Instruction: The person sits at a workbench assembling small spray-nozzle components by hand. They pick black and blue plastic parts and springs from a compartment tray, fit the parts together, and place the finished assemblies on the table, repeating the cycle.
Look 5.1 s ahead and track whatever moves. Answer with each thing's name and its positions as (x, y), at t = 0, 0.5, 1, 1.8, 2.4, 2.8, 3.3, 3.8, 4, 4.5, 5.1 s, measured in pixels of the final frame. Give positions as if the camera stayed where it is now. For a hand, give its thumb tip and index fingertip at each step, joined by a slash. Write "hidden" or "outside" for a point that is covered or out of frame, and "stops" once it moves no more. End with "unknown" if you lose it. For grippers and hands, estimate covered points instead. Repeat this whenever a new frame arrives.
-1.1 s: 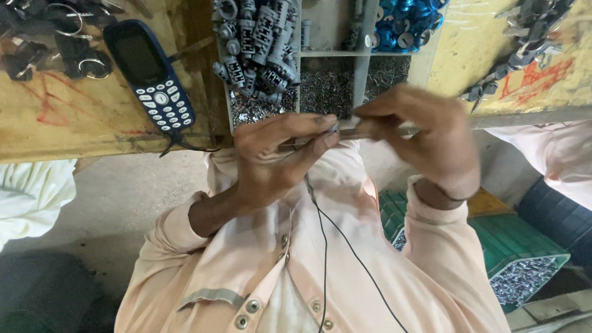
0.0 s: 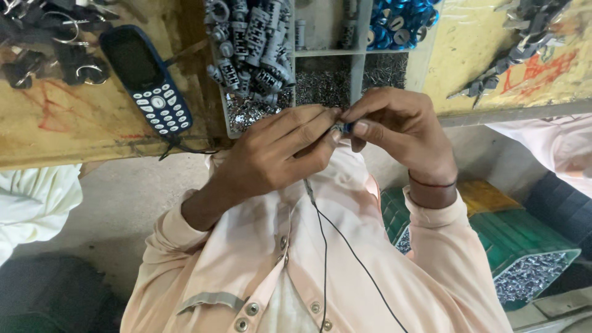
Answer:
grey lock cylinder: (337, 128) (333, 151) (329, 144) hidden hidden (455, 29) stops
blue cap: (348, 128) (344, 137) (341, 148) (333, 128) (401, 80) (455, 42) stops
black-headed keys on a ring: hidden hidden hidden (373, 132) (362, 133) (450, 61) stops
left hand: (328, 144)/(323, 140) (332, 153)/(344, 132) (341, 154)/(345, 133) (328, 138)/(334, 116) (349, 146)/(350, 110) (269, 125)/(271, 111) (276, 136)/(273, 127) (318, 134)/(321, 119) (326, 131)/(330, 118) (324, 132)/(323, 119) (319, 136)/(318, 128)
right hand: (356, 129)/(349, 121) (341, 155)/(335, 114) unknown

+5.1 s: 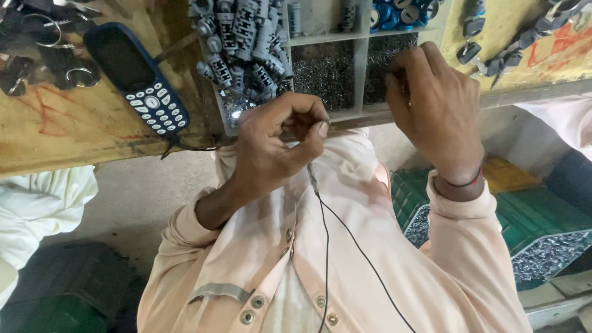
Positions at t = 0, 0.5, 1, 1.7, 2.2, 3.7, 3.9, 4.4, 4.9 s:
grey lock cylinder: (295, 19) (295, 19) (295, 19) (318, 13) (345, 124) (349, 145) (351, 141) (347, 114) (336, 135)
blue cap: hidden hidden hidden hidden hidden hidden (447, 2) (361, 116) (343, 135)
tiny metal shutter piece: (327, 123) (343, 126) (338, 126) (334, 132) (335, 121) hidden hidden hidden hidden
left hand: (322, 126)/(321, 117) (333, 129)/(339, 122) (334, 132)/(333, 119) (325, 138)/(328, 130) (332, 132)/(326, 128) (345, 152)/(344, 141) (346, 150)/(347, 139) (334, 133)/(338, 121) (338, 148)/(352, 122)
right hand: (389, 81)/(398, 78) (346, 129)/(355, 120) (347, 128)/(354, 122) (335, 32)/(337, 10) (347, 118)/(349, 105) outside (440, 7)/outside (376, 116)/(368, 100) (349, 140)/(351, 87)

